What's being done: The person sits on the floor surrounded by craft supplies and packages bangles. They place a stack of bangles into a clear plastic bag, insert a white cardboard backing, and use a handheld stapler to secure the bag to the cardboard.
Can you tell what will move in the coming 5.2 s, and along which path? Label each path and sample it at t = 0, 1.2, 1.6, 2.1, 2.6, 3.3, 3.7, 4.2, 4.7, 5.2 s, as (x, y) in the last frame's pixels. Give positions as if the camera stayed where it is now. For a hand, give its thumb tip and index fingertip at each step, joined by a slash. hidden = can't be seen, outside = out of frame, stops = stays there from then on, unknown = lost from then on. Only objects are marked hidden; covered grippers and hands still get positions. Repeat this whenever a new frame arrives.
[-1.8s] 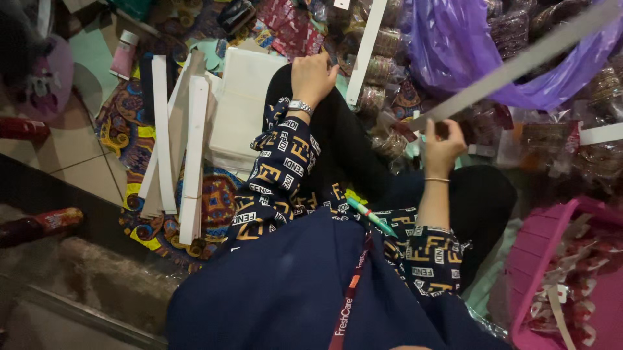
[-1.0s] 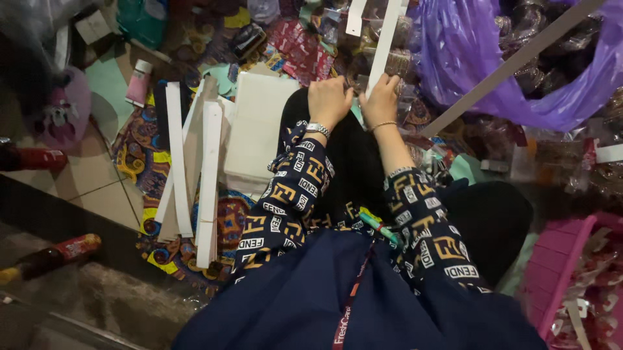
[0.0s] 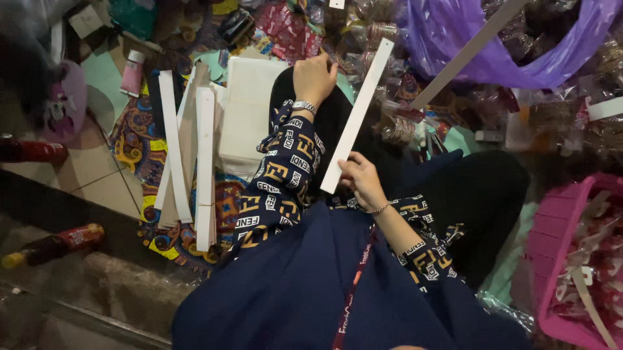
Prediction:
white cardboard strip: (357, 115) (371, 108) stops
bangle packet with cardboard strip attached: (453, 68) (504, 54) (447, 25) (414, 34) (416, 38) (412, 34) (412, 38) (405, 37) (414, 36) (401, 17)
purple plastic bag of bangles: (506, 34) (506, 34) (506, 34) (506, 34) (506, 34) (485, 53) (491, 39) (475, 7) (467, 9) (485, 23)
left hand: (337, 63)/(326, 69) (325, 46)/(327, 49) (305, 42)/(312, 33) (308, 54)/(314, 33) (314, 55)/(321, 39) (313, 55)/(323, 40) (318, 57)/(323, 44) (315, 57)/(319, 44) (329, 56)/(326, 46) (320, 55)/(325, 46)
right hand: (339, 162)/(342, 158) (448, 60)/(451, 61) (376, 46)/(375, 57) (356, 75)/(359, 68) (459, 69)/(514, 42) (454, 122)/(454, 121) (445, 82)/(458, 93) (456, 21)/(453, 36) (337, 80)/(345, 54) (411, 26)/(418, 12)

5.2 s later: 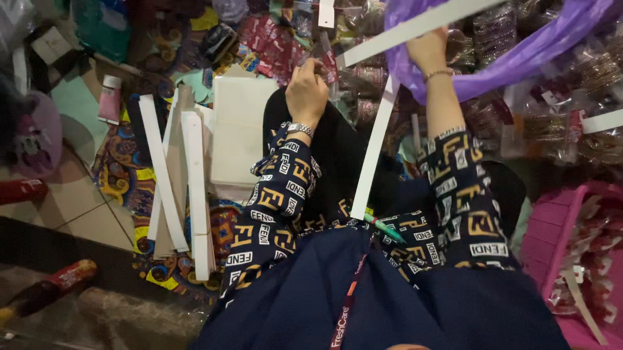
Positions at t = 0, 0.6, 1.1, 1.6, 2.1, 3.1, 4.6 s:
bangle packet with cardboard strip attached: (399, 35) (404, 47) (403, 47) (404, 45) (403, 45) (403, 47) (394, 56)
purple plastic bag of bangles: (487, 41) (469, 56) (481, 64) (481, 64) (483, 69) (485, 183) (485, 183)
stack of rose-gold bangles: hidden hidden hidden hidden hidden (454, 63) (375, 125)
left hand: (315, 78)/(321, 69) (317, 76)/(322, 65) (315, 76)/(321, 67) (315, 77)/(321, 68) (313, 76)/(321, 67) (310, 77)/(314, 65) (374, 140)/(362, 109)
right hand: (407, 38)/(414, 23) (392, 73)/(394, 73) (438, 58)/(450, 51) (466, 92)/(473, 56) (488, 88)/(532, 60) (419, 66)/(429, 51) (399, 148)/(402, 129)

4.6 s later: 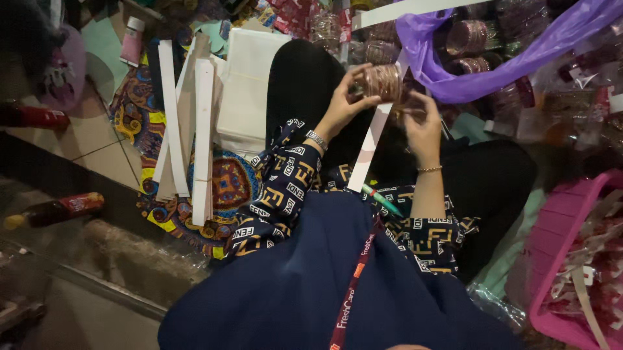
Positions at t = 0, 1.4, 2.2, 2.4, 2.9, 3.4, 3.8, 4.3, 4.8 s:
white cardboard strip: (380, 117) (422, 105) (431, 125) (414, 121) (390, 109) (399, 97) stops
stack of rose-gold bangles: (382, 84) (365, 72) (367, 79) (366, 79) (370, 74) (381, 87) (386, 96) (397, 91) (388, 81)
left hand: (379, 99)/(371, 66) (358, 86)/(348, 51) (355, 87)/(351, 65) (358, 88)/(346, 58) (369, 93)/(353, 57) (374, 107)/(370, 68) (373, 114)/(378, 75) (377, 106)/(388, 68) (379, 102)/(378, 65)
right hand: (406, 114)/(410, 93) (409, 106)/(424, 101) (449, 115)/(436, 87) (411, 114)/(418, 111) (397, 106)/(409, 102) (387, 114)/(397, 98) (389, 116)/(396, 112) (400, 110)/(406, 106) (380, 111)/(417, 82)

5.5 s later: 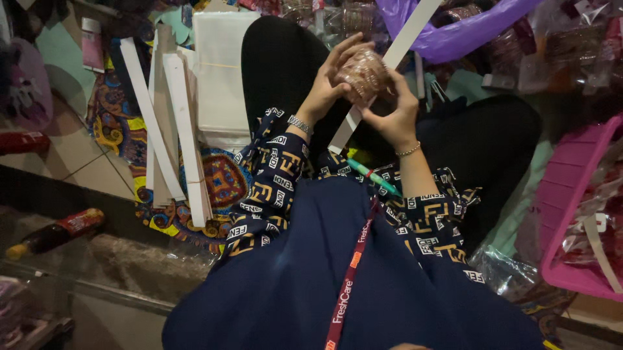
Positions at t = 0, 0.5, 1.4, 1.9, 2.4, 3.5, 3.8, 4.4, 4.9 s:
white cardboard strip: (386, 66) (386, 66) (386, 66) (385, 64) (402, 65) (438, 80) (438, 80) (396, 41) (371, 32)
purple plastic bag of bangles: (453, 19) (453, 19) (453, 19) (446, 22) (456, 25) (458, 13) (465, 12) (475, 10) (475, 10)
stack of rose-gold bangles: (363, 76) (352, 80) (411, 69) (494, 41) (490, 43) (523, 45) (527, 46) (549, 55) (541, 26)
left hand: (349, 88)/(360, 36) (341, 86)/(357, 54) (368, 49)/(370, 26) (375, 24)/outside (379, 49)/(379, 3) (406, 39)/outside (402, 67)/(396, 14) (370, 88)/(385, 64) (374, 63)/(359, 34)
right hand: (358, 103)/(380, 69) (346, 112)/(371, 65) (409, 92)/(435, 60) (513, 64)/(467, 17) (504, 65)/(485, 52) (528, 72)/(523, 54) (531, 74)/(524, 52) (543, 77)/(538, 60) (546, 65)/(520, 36)

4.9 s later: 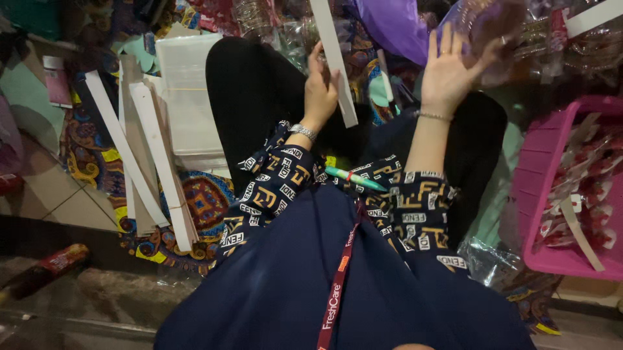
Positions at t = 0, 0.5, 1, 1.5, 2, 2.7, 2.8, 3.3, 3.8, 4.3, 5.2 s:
white cardboard strip: (329, 41) (339, 43) (341, 50) (339, 47) (342, 53) (339, 45) stops
stack of rose-gold bangles: (490, 21) (393, 11) (359, 23) (392, 2) (378, 8) (336, 101) (336, 101) (337, 96) (335, 91) (341, 96) (342, 88)
left hand: (337, 69)/(319, 43) (347, 75)/(340, 49) (348, 74)/(339, 53) (348, 74)/(341, 51) (350, 75)/(339, 50) (345, 85)/(352, 69) (349, 83)/(354, 68) (334, 64)/(346, 64) (334, 77)/(345, 67) (331, 69)/(357, 79) (194, 63)/(180, 46)
right hand: (496, 59)/(474, 31) (403, 13)/(391, 8) (359, 23)/(384, 5) (382, 20)/outside (364, 40)/(403, 0) (348, 119)/(341, 92) (348, 119)/(342, 85) (333, 126)/(341, 80) (334, 120)/(350, 65) (345, 115)/(345, 78) (348, 109)/(352, 75)

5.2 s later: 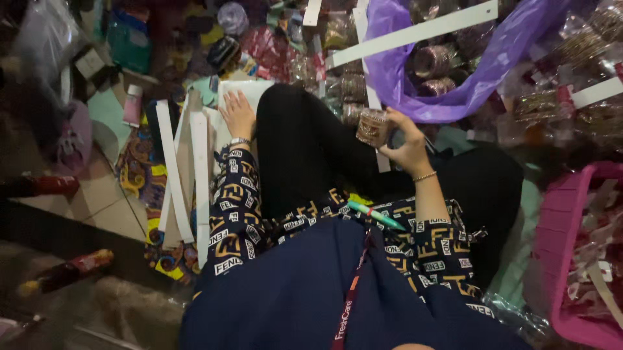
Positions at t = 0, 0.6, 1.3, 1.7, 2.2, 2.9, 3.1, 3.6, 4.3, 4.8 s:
stack of rose-gold bangles: (374, 127) (371, 131) (372, 131) (371, 133) (371, 132) (373, 131) (373, 131) (377, 128) (413, 118) (381, 137)
small clear plastic bag: (248, 122) (248, 122) (248, 122) (248, 115) (247, 113) (241, 101) (224, 67) (322, 46) (260, 29) (351, 81)
left hand: (246, 100)/(238, 86) (249, 104)/(236, 84) (235, 101)/(234, 91) (249, 104)/(233, 85) (248, 105)/(250, 92) (224, 93)/(227, 94) (203, 51)/(207, 50) (325, 30)/(327, 20) outside (359, 119)/(365, 111)
right hand: (377, 146)/(384, 116) (376, 152)/(382, 119) (378, 151)/(382, 119) (375, 153)/(381, 121) (377, 154)/(379, 122) (379, 151)/(381, 119) (378, 153)/(381, 120) (382, 146)/(390, 114) (415, 135)/(430, 103) (385, 160)/(389, 125)

